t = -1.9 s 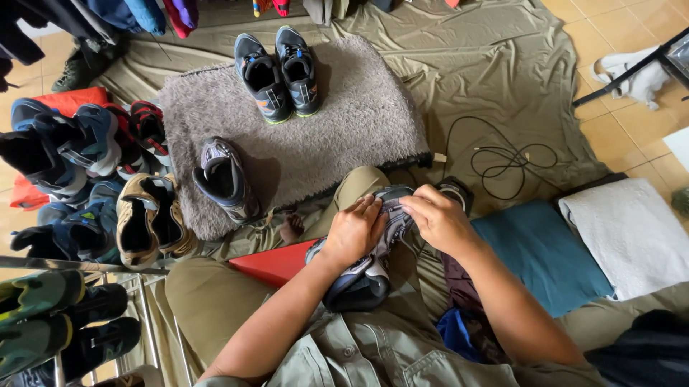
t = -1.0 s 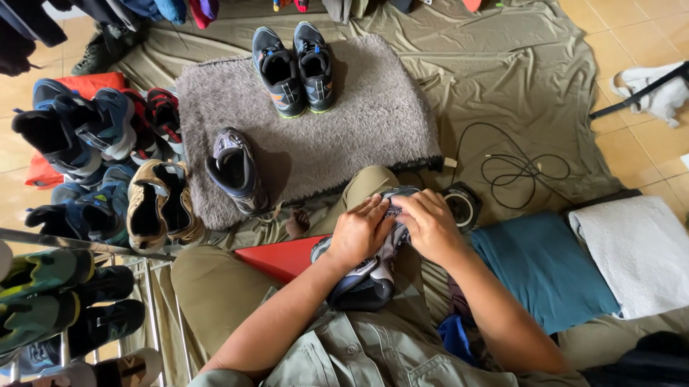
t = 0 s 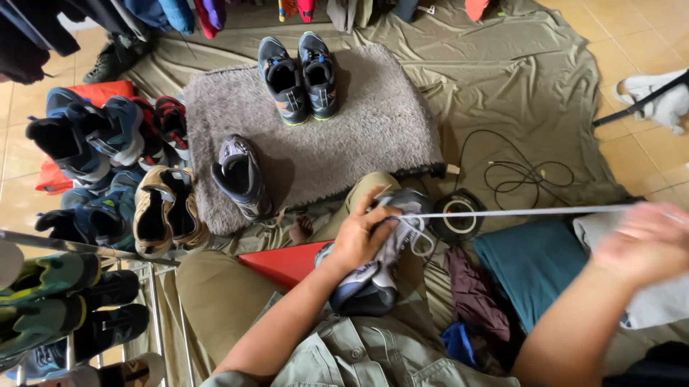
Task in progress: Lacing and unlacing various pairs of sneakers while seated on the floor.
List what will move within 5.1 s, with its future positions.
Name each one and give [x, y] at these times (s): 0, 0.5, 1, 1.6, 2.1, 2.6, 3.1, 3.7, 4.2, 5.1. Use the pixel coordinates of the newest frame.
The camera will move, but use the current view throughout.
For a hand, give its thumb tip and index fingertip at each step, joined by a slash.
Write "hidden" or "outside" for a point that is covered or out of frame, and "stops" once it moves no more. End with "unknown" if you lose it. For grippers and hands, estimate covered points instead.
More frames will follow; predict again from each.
purple and gray sneaker: [376, 258] [376, 252] [375, 246] [367, 247] [371, 239] [370, 251] [375, 255] [350, 224] [355, 224] [366, 239]
pale lavender shoelace: [474, 215] [396, 220] [363, 231] [342, 217] [383, 210] [401, 198] [402, 198] [395, 205] [435, 227] [394, 211]
left hand: [392, 226]/[398, 214] [384, 216]/[381, 216] [323, 199]/[326, 205] [263, 220]/[269, 195] [377, 212]/[372, 208] [410, 223]/[399, 214] [409, 198]/[405, 198] [326, 189]/[319, 194] [354, 196]/[361, 190] [376, 206]/[339, 174]
right hand: [666, 220]/[664, 213] [417, 216]/[420, 211] [400, 216]/[402, 189] [393, 211]/[399, 183] [399, 225]/[419, 196] [410, 194]/[405, 184] [402, 207]/[400, 204] [458, 240]/[451, 231] [570, 294]/[577, 303] [426, 213]/[420, 200]

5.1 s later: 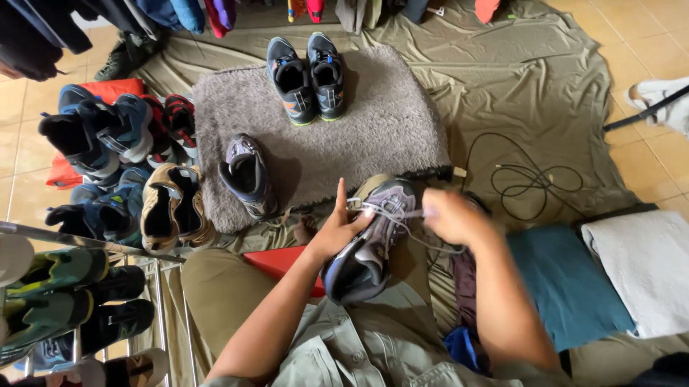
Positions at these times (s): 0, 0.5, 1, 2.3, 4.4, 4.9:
purple and gray sneaker: [368, 242] [368, 238] [354, 239] [353, 251] [274, 240] [276, 255]
pale lavender shoelace: [396, 215] [399, 214] [379, 218] [375, 225] [271, 210] [316, 186]
left hand: [379, 210]/[342, 176] [384, 215]/[347, 173] [384, 209]/[364, 195] [379, 218]/[364, 207] [243, 217]/[229, 204] [278, 253]/[247, 212]
right hand: [428, 217]/[422, 204] [430, 178]/[437, 183] [401, 244]/[396, 229] [379, 232]/[379, 231] unknown

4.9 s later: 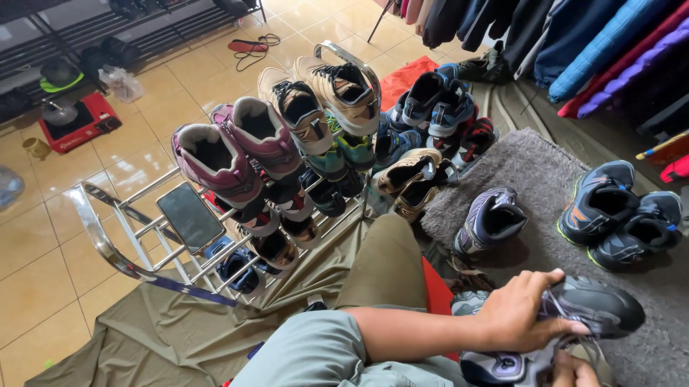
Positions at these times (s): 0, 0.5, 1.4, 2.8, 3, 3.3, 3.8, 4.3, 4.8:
purple and gray sneaker: [549, 326] [518, 270] [538, 381] [546, 383] [548, 384] [548, 385] [552, 386] [548, 381] [547, 381]
pale lavender shoelace: [546, 295] [536, 297] [588, 365] outside outside outside outside [593, 386] [588, 382]
left hand: [576, 335]/[555, 272] [539, 238]/[509, 207] outside/[592, 334] [567, 377]/[568, 359] [573, 380]/[567, 367] [576, 381]/[569, 367] outside/[576, 370] [583, 386]/[575, 367] [582, 384]/[571, 366]

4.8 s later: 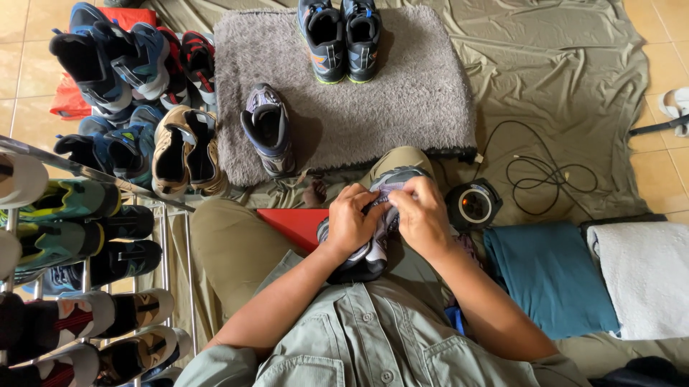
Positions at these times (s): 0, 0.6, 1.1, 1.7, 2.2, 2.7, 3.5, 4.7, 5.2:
purple and gray sneaker: [371, 227] [370, 236] [377, 228] [383, 223] [374, 218] [399, 208] [406, 217] [379, 197] [381, 214]
pale lavender shoelace: [388, 201] [379, 202] [383, 197] [392, 150] [384, 189] [408, 170] [413, 170] [466, 208] [426, 202]
left hand: [389, 203]/[378, 197] [389, 211]/[372, 197] [346, 182]/[360, 189] [398, 210]/[396, 179] [375, 187]/[379, 186] [395, 168]/[391, 172] [435, 195]/[422, 200] [376, 173]/[367, 180] [388, 185]/[381, 202]
right hand: [391, 195]/[391, 201] [377, 199]/[384, 199] [401, 148]/[407, 141] [447, 66]/[433, 72] [396, 218]/[415, 216] [439, 184]/[434, 190] [415, 167]/[433, 168] [648, 247]/[637, 242] [476, 217]/[473, 207]

